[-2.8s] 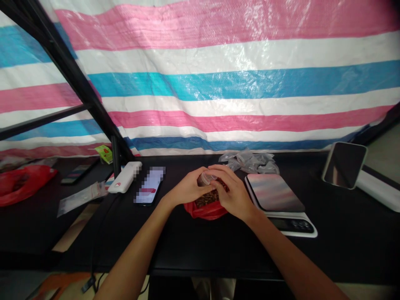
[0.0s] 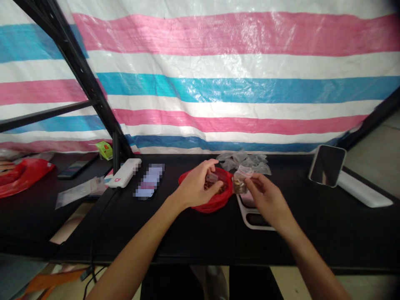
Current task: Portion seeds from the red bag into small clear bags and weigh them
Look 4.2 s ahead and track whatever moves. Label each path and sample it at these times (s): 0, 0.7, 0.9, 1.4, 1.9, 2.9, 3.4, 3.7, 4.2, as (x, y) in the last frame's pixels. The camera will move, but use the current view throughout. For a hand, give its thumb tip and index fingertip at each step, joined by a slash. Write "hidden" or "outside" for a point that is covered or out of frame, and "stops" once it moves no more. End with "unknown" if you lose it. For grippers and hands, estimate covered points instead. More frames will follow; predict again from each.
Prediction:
small clear zip bag: (241, 182) (258, 189) (258, 189) (258, 189) (253, 183) (181, 161) (187, 173) (187, 172) (189, 168)
left hand: (219, 183)/(218, 162) (192, 159)/(197, 160) (190, 158)/(195, 161) (186, 157)/(190, 160) (189, 157)/(193, 161) (184, 148)/(179, 150) (198, 173)/(194, 165) (201, 173)/(195, 163) (200, 176)/(198, 159)
right hand: (246, 178)/(244, 178) (267, 178)/(262, 177) (270, 178)/(263, 175) (270, 181)/(260, 174) (248, 183)/(248, 171) (214, 178)/(209, 173) (210, 181)/(205, 176) (212, 181)/(201, 172) (210, 181)/(200, 172)

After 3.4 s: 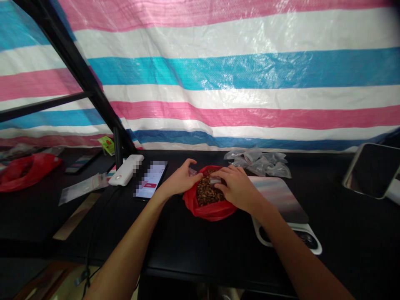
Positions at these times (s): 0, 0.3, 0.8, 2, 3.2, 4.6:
small clear zip bag: (191, 173) (190, 172) (193, 169) (201, 172) (190, 171) (192, 163)
small clear plastic scoop cup: (215, 180) (214, 179) (214, 179) (211, 166) (211, 182) (218, 168)
left hand: (204, 174)/(199, 164) (206, 175)/(200, 162) (205, 178)/(204, 158) (216, 175)/(211, 167) (205, 170)/(200, 169) (207, 165)/(198, 156)
right hand: (217, 184)/(211, 178) (219, 183)/(207, 173) (216, 183)/(206, 173) (219, 171)/(209, 157) (214, 187)/(206, 181) (217, 174)/(216, 166)

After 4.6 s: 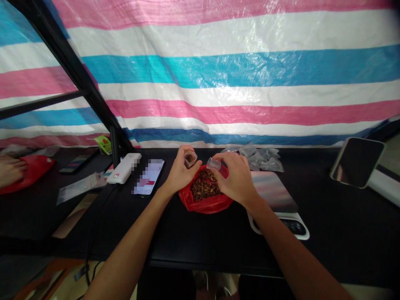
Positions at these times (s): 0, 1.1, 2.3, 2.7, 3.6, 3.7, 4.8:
small clear zip bag: (189, 159) (273, 190) (272, 190) (250, 181) (230, 179) (230, 179) (262, 184)
small clear plastic scoop cup: (214, 164) (203, 181) stops
left hand: (203, 161)/(195, 153) (185, 146)/(191, 149) (187, 154)/(191, 156) (184, 153)/(189, 155) (187, 154)/(192, 157) stops
right hand: (214, 170)/(213, 162) (270, 192)/(265, 181) (269, 197)/(268, 177) (246, 185)/(243, 175) (228, 181)/(219, 170) (227, 182)/(220, 171) (266, 185)/(259, 163)

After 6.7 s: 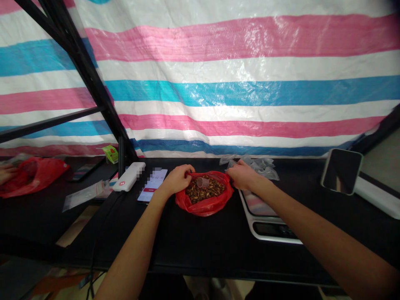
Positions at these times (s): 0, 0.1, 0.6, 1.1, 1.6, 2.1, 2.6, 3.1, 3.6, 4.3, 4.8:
small clear zip bag: (258, 190) (258, 190) (258, 190) (246, 180) (220, 184) (224, 183) (254, 181) (261, 189) (261, 189) (222, 166) (206, 169)
left hand: (187, 177)/(195, 175) (188, 176)/(196, 175) (194, 176)/(201, 175) (194, 176)/(201, 174) (193, 176)/(202, 174) (194, 176)/(202, 174) (195, 176)/(202, 173) (201, 178)/(204, 173) (197, 165)/(198, 165) (203, 168)/(202, 163) (201, 164)/(203, 167)
right hand: (235, 181)/(232, 182) (234, 176)/(230, 177) (244, 181)/(241, 169) (241, 184)/(233, 173) (221, 186)/(208, 173) (221, 184)/(211, 171) (246, 185)/(240, 172) (265, 187)/(261, 165) (270, 193)/(258, 169) (218, 165)/(221, 149) (201, 172)/(204, 159)

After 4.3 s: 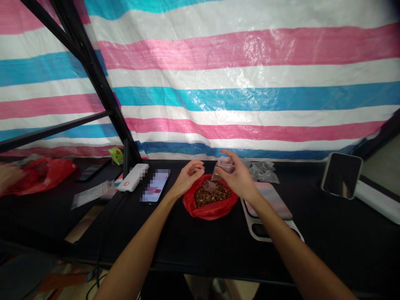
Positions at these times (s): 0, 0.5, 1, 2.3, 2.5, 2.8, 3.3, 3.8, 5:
small clear zip bag: (223, 168) (208, 170) (206, 171) (206, 173) (207, 173) (207, 174) (205, 171) (191, 169) hidden
small clear zip bag: hidden hidden hidden hidden hidden hidden hidden (234, 170) (192, 168)
left hand: (204, 170)/(204, 165) (203, 166)/(205, 169) (203, 165)/(205, 169) (205, 167)/(204, 167) (206, 168)/(206, 168) (207, 170)/(206, 170) (201, 166)/(199, 168) (187, 164)/(183, 159) (200, 170)/(198, 171)
right hand: (219, 167)/(222, 152) (203, 174)/(206, 162) (212, 166)/(212, 169) (210, 167)/(209, 168) (210, 168)/(209, 169) (209, 169)/(207, 169) (208, 168)/(206, 166) (230, 172)/(233, 172) (216, 186)/(207, 180)

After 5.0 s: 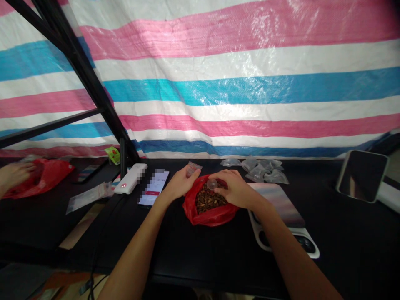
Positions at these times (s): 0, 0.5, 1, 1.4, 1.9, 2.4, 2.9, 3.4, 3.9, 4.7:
small clear plastic scoop cup: (213, 183) (229, 198) (220, 192) (219, 191) (214, 191) (214, 177) (210, 175) (208, 175) (207, 173) (220, 168)
small clear zip bag: (193, 169) (193, 178) (192, 174) (191, 174) (193, 173) (190, 167) (200, 177) (200, 177) (199, 177) (197, 167)
left hand: (201, 172)/(199, 172) (200, 194)/(203, 174) (202, 185)/(200, 171) (204, 181)/(201, 169) (207, 178)/(203, 168) (197, 171)/(196, 160) (211, 184)/(210, 168) (214, 184)/(211, 169) (216, 183)/(211, 170) (204, 169)/(203, 164)
right hand: (218, 188)/(208, 181) (232, 204)/(223, 194) (221, 198)/(212, 187) (218, 195)/(212, 190) (212, 195)/(208, 192) (213, 181)/(214, 175) (211, 179)/(209, 170) (212, 177)/(203, 171) (212, 176)/(204, 168) (223, 172)/(218, 165)

